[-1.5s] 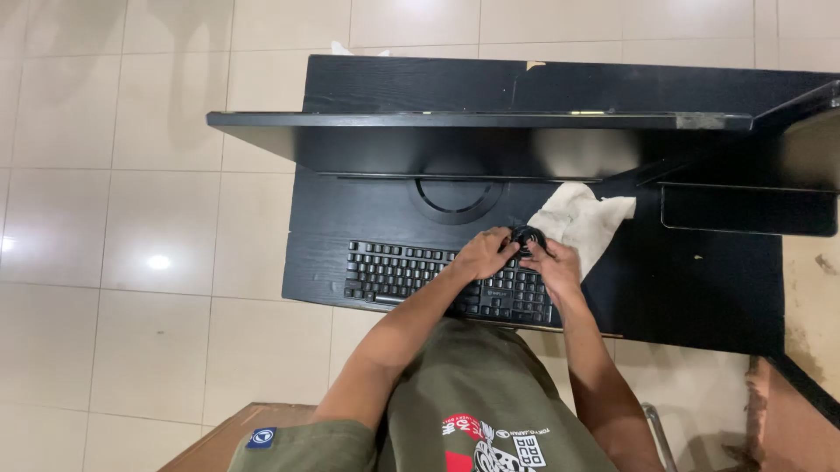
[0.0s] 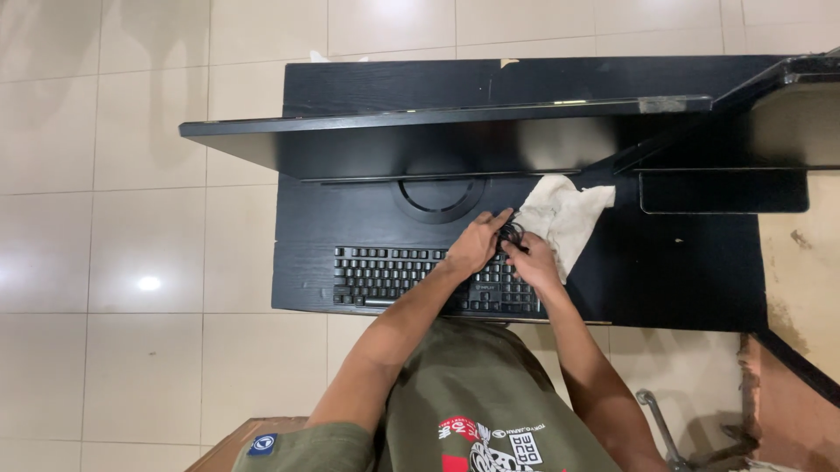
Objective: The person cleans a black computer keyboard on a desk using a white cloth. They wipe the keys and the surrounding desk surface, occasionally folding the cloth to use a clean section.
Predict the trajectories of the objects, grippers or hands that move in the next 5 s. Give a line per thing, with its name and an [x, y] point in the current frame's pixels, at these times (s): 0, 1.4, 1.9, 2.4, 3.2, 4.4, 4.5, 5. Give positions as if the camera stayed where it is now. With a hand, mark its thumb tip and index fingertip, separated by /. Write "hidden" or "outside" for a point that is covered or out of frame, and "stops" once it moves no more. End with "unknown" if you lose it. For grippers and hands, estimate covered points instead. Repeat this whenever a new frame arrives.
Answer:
white cloth: [566, 219] [574, 242] [573, 256] [548, 285] [536, 280] [492, 274] [496, 273] [519, 272]
black computer keyboard: [437, 279] [437, 279] [437, 279] [437, 279] [418, 287] [411, 289] stops
black USB keyboard cable: [511, 235] [481, 226] [479, 227] [469, 214] stops
left hand: [493, 237]/[509, 208] [473, 225]/[460, 227] [445, 228]/[452, 226] [436, 242]/[425, 228] [454, 312]/[443, 249] [457, 311]/[442, 255] [457, 311]/[442, 256] [458, 308]/[443, 246]
right hand: [505, 244]/[507, 242] [585, 254]/[595, 255] [584, 268]/[594, 269] [555, 281]/[570, 275] [511, 286]/[505, 255] [450, 279]/[439, 258] [456, 281]/[446, 259] [502, 280]/[489, 262]

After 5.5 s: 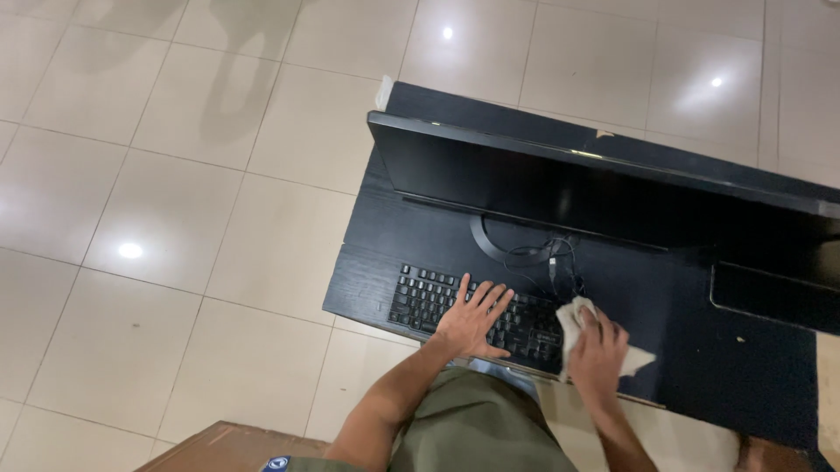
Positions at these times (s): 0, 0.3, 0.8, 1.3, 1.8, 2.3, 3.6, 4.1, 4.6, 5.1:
white cloth: [588, 338] [551, 329] [573, 334] [604, 344] [603, 348] [605, 354] [602, 350] [590, 352] stops
right hand: [581, 332]/[584, 311] [510, 309]/[514, 291] [538, 324]/[536, 305] [593, 316]/[592, 305] [598, 324]/[607, 318] [586, 324]/[593, 316] [589, 318]/[597, 312] [564, 323]/[572, 316] [569, 324]/[571, 315] [577, 325]/[580, 315]

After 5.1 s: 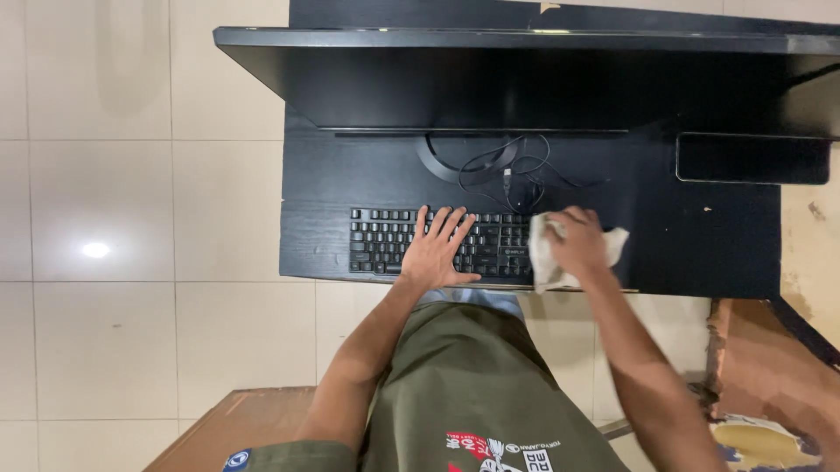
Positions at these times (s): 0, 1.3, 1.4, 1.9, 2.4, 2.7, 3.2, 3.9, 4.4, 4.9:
white cloth: [562, 250] [562, 257] [562, 259] [555, 279] [590, 273] [568, 262] [561, 292] [566, 267] [550, 277] [547, 289]
left hand: [478, 279]/[469, 214] [481, 281]/[473, 217] [481, 279]/[474, 217] [480, 281]/[472, 217] [498, 281]/[491, 217] [543, 269]/[542, 225] [537, 263]/[545, 226] [535, 265]/[533, 226] [530, 256]/[539, 225] [529, 243]/[531, 211]
right hand: [548, 229]/[550, 218] [576, 240]/[580, 218] [551, 236]/[550, 220] [551, 283]/[554, 262] [614, 247]/[624, 239] [556, 234]/[556, 221] [559, 288]/[562, 272] [549, 238]/[551, 227] [549, 275]/[548, 248] [547, 295]/[544, 275]

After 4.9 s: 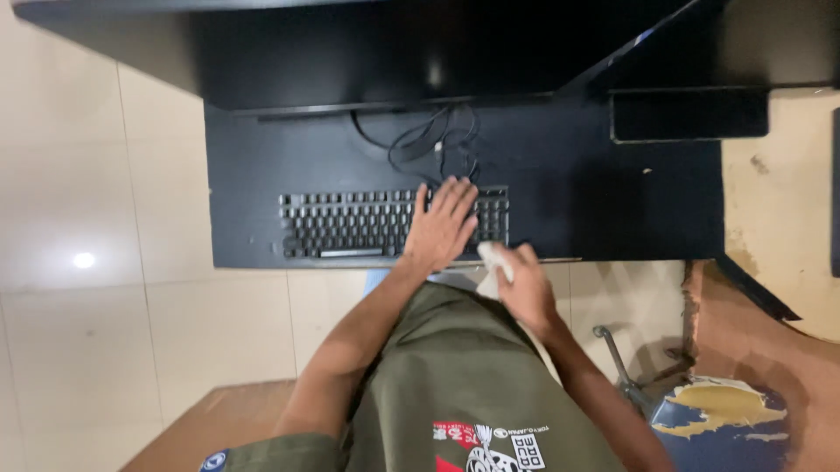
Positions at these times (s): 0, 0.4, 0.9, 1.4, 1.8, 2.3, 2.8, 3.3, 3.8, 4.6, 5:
white cloth: [496, 266] [492, 224] [491, 239] [486, 260] [490, 275] [509, 237] [518, 214] [509, 231] [507, 230] [505, 239] [505, 239]
left hand: [473, 221]/[472, 188] [448, 214]/[442, 182] [450, 221]/[446, 187] [451, 221]/[448, 186] [451, 222]/[447, 186] [447, 213]/[439, 181] [448, 222]/[443, 188] [449, 220]/[442, 185] [449, 221]/[442, 186] [318, 215]/[270, 198] [355, 244]/[292, 208]
right hand: [496, 273]/[492, 253] [488, 204]/[490, 181] [487, 238]/[492, 210] [487, 265]/[491, 236] [492, 274]/[489, 258] [515, 228]/[516, 210] [527, 187]/[530, 169] [473, 205]/[479, 199] [480, 205]/[487, 194] [487, 213]/[489, 198] [493, 207]/[496, 196]

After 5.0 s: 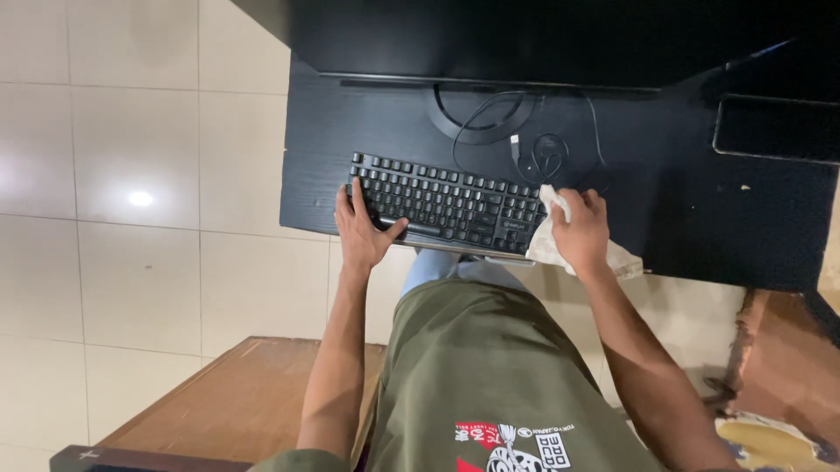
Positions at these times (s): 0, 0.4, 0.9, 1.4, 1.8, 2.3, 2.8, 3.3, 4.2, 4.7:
white cloth: [562, 240] [570, 237] [576, 245] [553, 248] [548, 228] [539, 262] [538, 237] [536, 259] [560, 225] [545, 228]
black computer keyboard: [459, 208] [469, 218] [476, 215] stops
left hand: [406, 223]/[351, 179] [423, 245]/[383, 179] [449, 252]/[455, 175] stops
right hand: [554, 205]/[560, 194] [561, 202]/[568, 192] [562, 231]/[565, 202] [548, 270]/[553, 244] [558, 210]/[567, 187] [541, 267]/[552, 240] [556, 215]/[562, 197] [538, 269]/[546, 242] [547, 219]/[549, 193] [534, 253]/[542, 229]

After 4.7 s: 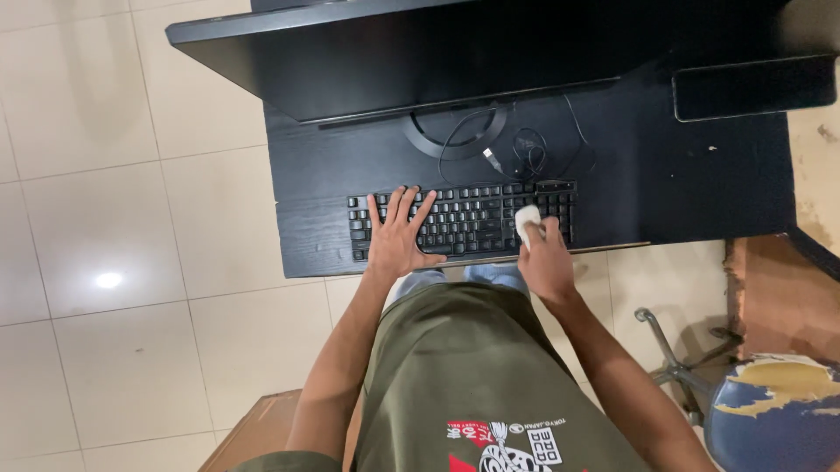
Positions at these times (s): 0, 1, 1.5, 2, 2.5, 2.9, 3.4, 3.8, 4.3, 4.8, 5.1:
white cloth: [528, 223] [495, 241] [541, 270] [524, 268] [526, 268] [527, 241] [529, 267] [503, 242] [504, 239] [543, 251] [586, 258]
right hand: [522, 249]/[525, 224] [496, 259]/[499, 239] [526, 282]/[545, 261] [532, 246]/[537, 226] [523, 247]/[532, 248] [518, 258]/[532, 224] [531, 243]/[534, 235] [505, 262]/[516, 230] [501, 261]/[515, 229] [539, 263]/[542, 226] [606, 248]/[593, 240]

